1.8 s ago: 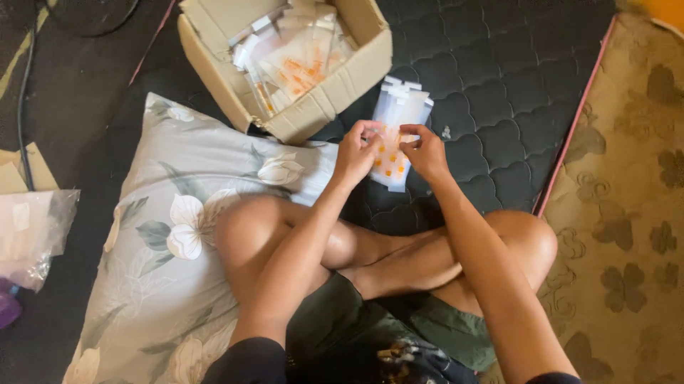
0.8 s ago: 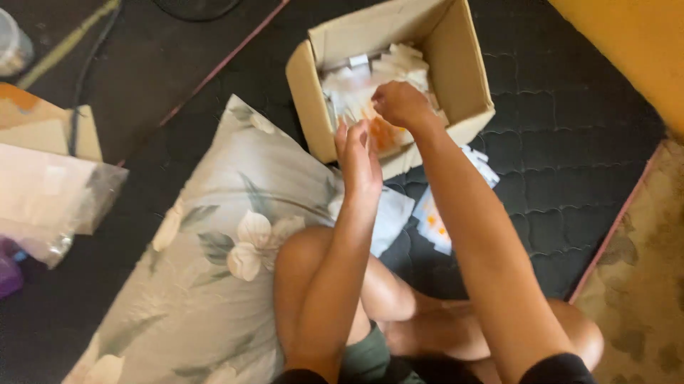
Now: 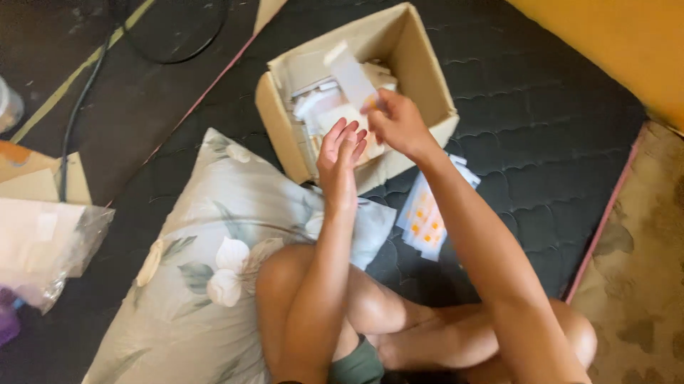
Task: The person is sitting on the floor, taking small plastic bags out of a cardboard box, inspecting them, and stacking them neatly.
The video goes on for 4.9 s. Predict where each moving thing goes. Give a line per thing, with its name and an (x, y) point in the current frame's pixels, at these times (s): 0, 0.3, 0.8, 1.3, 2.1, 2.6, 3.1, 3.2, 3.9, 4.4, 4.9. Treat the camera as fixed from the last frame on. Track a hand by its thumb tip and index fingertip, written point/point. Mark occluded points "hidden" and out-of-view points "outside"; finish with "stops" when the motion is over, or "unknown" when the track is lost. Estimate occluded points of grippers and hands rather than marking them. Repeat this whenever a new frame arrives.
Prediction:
clear plastic bag with orange print: (356, 83) (400, 163) (457, 246) (454, 220) (451, 211) (452, 212) (450, 214) (456, 215) (448, 245) (434, 254) (434, 256)
left hand: (353, 135)/(342, 121) (377, 151)/(376, 162) (445, 231)/(442, 232) (426, 201)/(421, 204) (414, 193)/(411, 195) (415, 194)/(412, 198) (412, 196)/(410, 195) (411, 205)/(412, 204) (445, 234)/(447, 235) (436, 211)/(438, 210) (437, 211)/(438, 207)
right hand: (372, 116)/(365, 112) (420, 171)/(425, 178) (458, 243)/(455, 232) (490, 243)/(491, 235) (503, 226)/(502, 224) (504, 229)/(505, 227) (490, 232)/(494, 229) (497, 230)/(499, 228) (447, 239)/(451, 231) (424, 288)/(422, 278) (420, 299)/(418, 290)

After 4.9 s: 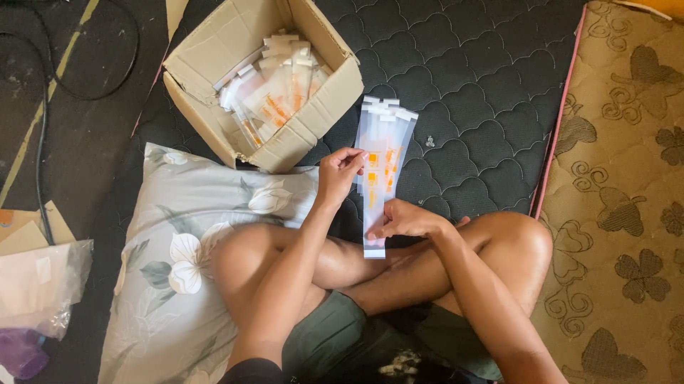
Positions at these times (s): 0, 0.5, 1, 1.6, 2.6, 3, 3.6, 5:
clear plastic bag with orange print: (374, 198) (373, 200) (361, 156) (408, 163) (399, 156) (391, 154) (392, 153) (384, 191)
left hand: (365, 156)/(367, 152) (365, 157)/(365, 152) (328, 144)/(324, 141) (371, 165)/(364, 165) (343, 154)/(341, 148) (334, 151)/(333, 146) (335, 152)/(334, 145) (374, 172)/(377, 170)
right hand: (369, 241)/(369, 234) (368, 242)/(371, 238) (390, 191)/(391, 182) (397, 185)/(395, 161) (428, 157)/(427, 155) (431, 153)/(431, 153) (432, 154)/(431, 155) (385, 178)/(390, 170)

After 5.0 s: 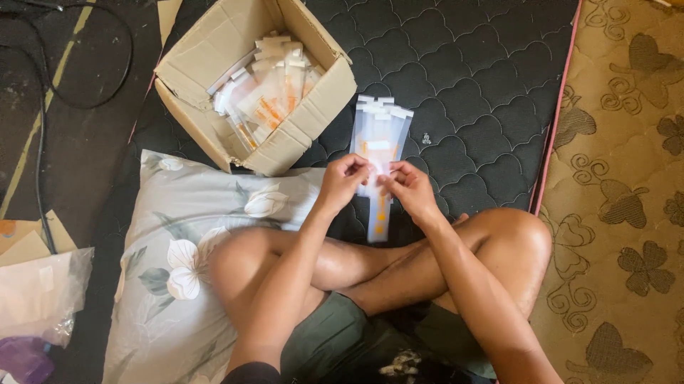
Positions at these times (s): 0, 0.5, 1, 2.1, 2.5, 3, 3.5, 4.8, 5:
clear plastic bag with orange print: (379, 190) (361, 185) (365, 187) (382, 165) (392, 172) (373, 191) (361, 189) (353, 159) (372, 146)
left hand: (369, 171)/(372, 168) (350, 153)/(352, 150) (357, 155)/(357, 150) (365, 163)/(364, 155) (378, 181)/(380, 180) (361, 161)/(362, 159) (353, 152)/(353, 151) (325, 143)/(322, 139) (336, 146)/(331, 142)
right hand: (380, 177)/(385, 169) (363, 237)/(358, 227) (361, 244)/(356, 239) (394, 173)/(399, 169) (413, 155)/(398, 162) (383, 176)/(370, 178) (364, 224)/(358, 228) (378, 188)/(378, 187) (407, 162)/(420, 143)

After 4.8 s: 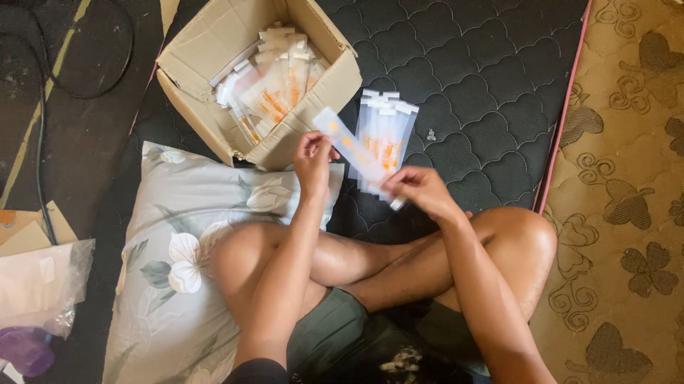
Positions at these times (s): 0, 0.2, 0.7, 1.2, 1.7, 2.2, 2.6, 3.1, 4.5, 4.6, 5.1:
clear plastic bag with orange print: (359, 156) (378, 143) (408, 162) (435, 181) (427, 180) (415, 157) (402, 151) (399, 149) (380, 195) (380, 190) (366, 187)
left hand: (331, 139)/(328, 135) (342, 142)/(337, 137) (382, 163)/(380, 161) (388, 170)/(388, 169) (385, 173)/(384, 171) (356, 153)/(355, 151) (343, 147)/(343, 146) (342, 145)/(340, 145) (379, 168)/(380, 167) (374, 162)/(374, 159) (360, 148)/(358, 143)
right hand: (384, 185)/(385, 184) (414, 160)/(427, 140) (427, 183)/(395, 163) (395, 164)/(393, 167) (391, 168)/(390, 175) (422, 150)/(418, 146) (436, 145)/(434, 140) (429, 147)/(431, 151) (376, 180)/(377, 176) (375, 184)/(376, 182) (364, 220)/(360, 217)

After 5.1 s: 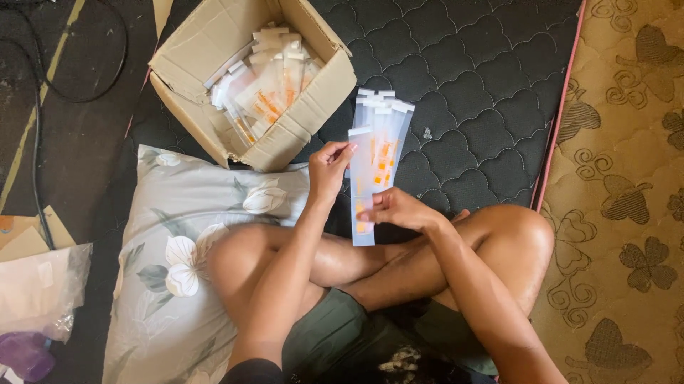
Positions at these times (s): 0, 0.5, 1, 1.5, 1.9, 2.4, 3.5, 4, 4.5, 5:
clear plastic bag with orange print: (361, 187) (361, 188) (362, 189) (346, 146) (413, 163) (392, 154) (373, 143) (376, 141) (390, 150) (379, 183)
left hand: (354, 147)/(353, 143) (355, 148)/(353, 144) (356, 150)/(354, 145) (313, 133)/(313, 132) (374, 165)/(370, 159) (356, 153)/(348, 149) (329, 140)/(328, 141) (330, 141)/(327, 139) (343, 156)/(340, 157) (374, 172)/(375, 170)
right hand: (359, 219)/(355, 217) (359, 235)/(351, 230) (359, 237)/(353, 233) (382, 176)/(382, 172) (393, 163)/(393, 173) (406, 155)/(406, 153) (419, 149)/(420, 147) (423, 148)/(424, 148) (436, 145)/(437, 145) (384, 169)/(386, 161)

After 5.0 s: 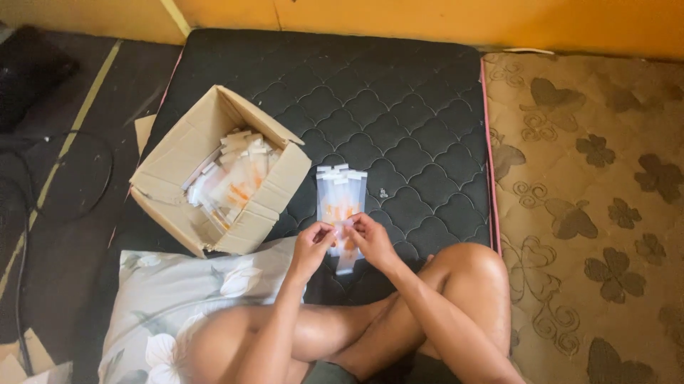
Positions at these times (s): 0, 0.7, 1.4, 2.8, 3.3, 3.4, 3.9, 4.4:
clear plastic bag with orange print: (344, 243) (333, 248) (330, 250) (346, 233) (324, 233) (320, 234) stops
left hand: (336, 235)/(338, 232) (312, 217)/(313, 215) (310, 215)/(311, 215) (331, 224)/(333, 218) (312, 218)/(313, 217) stops
right hand: (346, 231)/(346, 222) (344, 272)/(343, 270) (338, 285)/(335, 281) (366, 208)/(340, 222) (338, 237)/(331, 259) (328, 253)/(328, 273) (329, 272)/(328, 283) (327, 274)/(326, 284)

